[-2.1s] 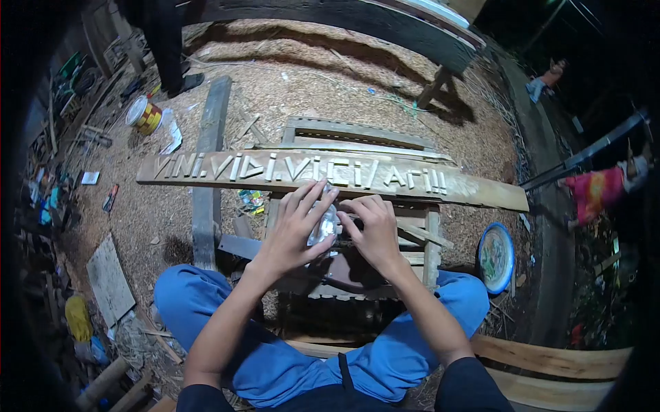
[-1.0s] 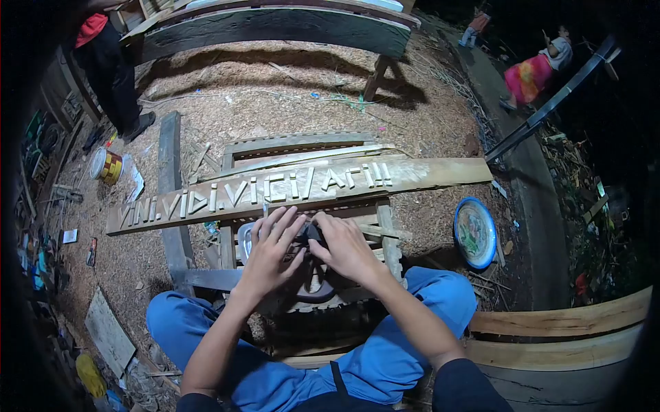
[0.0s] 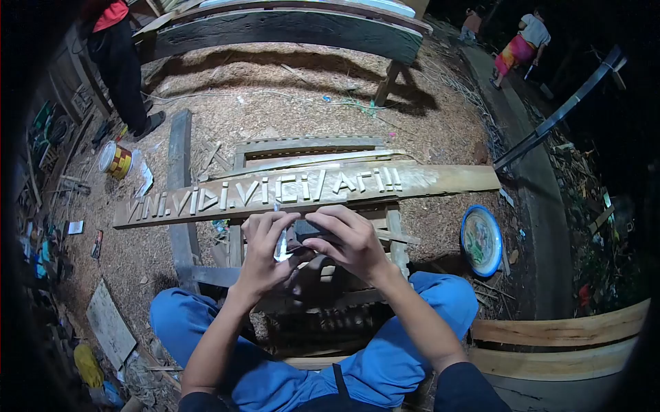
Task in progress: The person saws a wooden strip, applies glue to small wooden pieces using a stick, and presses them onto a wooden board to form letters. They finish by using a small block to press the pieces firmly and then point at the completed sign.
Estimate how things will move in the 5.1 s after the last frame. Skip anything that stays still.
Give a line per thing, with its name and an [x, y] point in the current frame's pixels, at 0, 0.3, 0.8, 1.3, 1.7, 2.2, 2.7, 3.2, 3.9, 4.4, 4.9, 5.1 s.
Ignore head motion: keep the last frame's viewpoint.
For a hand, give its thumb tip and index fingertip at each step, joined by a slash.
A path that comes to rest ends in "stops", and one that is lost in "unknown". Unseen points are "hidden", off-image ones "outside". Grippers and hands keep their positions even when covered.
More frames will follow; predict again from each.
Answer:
dark rectangular block: [308, 232] [308, 232] [301, 235] [312, 239] [311, 247] [322, 247] [329, 251] [346, 257] stops
thin pale wooden strip: [386, 235] [386, 235] [386, 235] [386, 235] [386, 235] [386, 235] [386, 235] [386, 235] [352, 235] [368, 235] [358, 230] [346, 215]
left hand: [308, 254]/[297, 214] [298, 250]/[289, 214] [308, 254]/[291, 209] [319, 275]/[290, 197] [315, 277]/[299, 206] [325, 275]/[303, 208] [317, 284]/[320, 259] [324, 302]/[326, 273] [331, 285]/[334, 264] [318, 271]/[323, 250] [293, 253]/[294, 236] [297, 256]/[297, 241]
right hand: [308, 242]/[310, 213] [312, 242]/[311, 202] [318, 254]/[307, 211] [317, 232]/[317, 196] [317, 236]/[320, 211] [325, 237]/[323, 214] [331, 240]/[320, 221] [336, 241]/[330, 217] [338, 235]/[338, 219] [345, 235]/[364, 230] [335, 239]/[330, 233] [332, 232]/[330, 230]

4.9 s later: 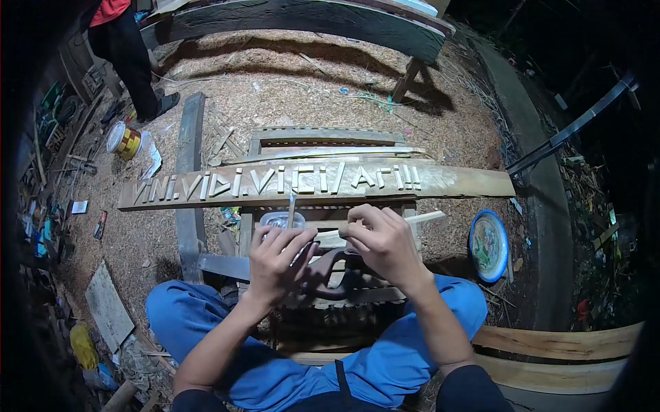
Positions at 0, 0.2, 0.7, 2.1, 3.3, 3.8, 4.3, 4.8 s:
thin pale wooden strip: [379, 228] [363, 211] [319, 208] [422, 155] [446, 188] stops
left hand: [309, 247]/[311, 229] [313, 251]/[314, 235] [300, 258]/[296, 239] [316, 227]/[306, 205] [348, 249]/[355, 230] [354, 252]/[364, 232] [354, 252]/[364, 232] [350, 253]/[359, 234]
right hand: [354, 236]/[350, 229] [352, 228]/[350, 225] [338, 216]/[337, 213] [339, 202]/[328, 174] [426, 207]/[436, 187] [420, 211]/[429, 195] [421, 217]/[433, 194] [425, 218]/[433, 193]

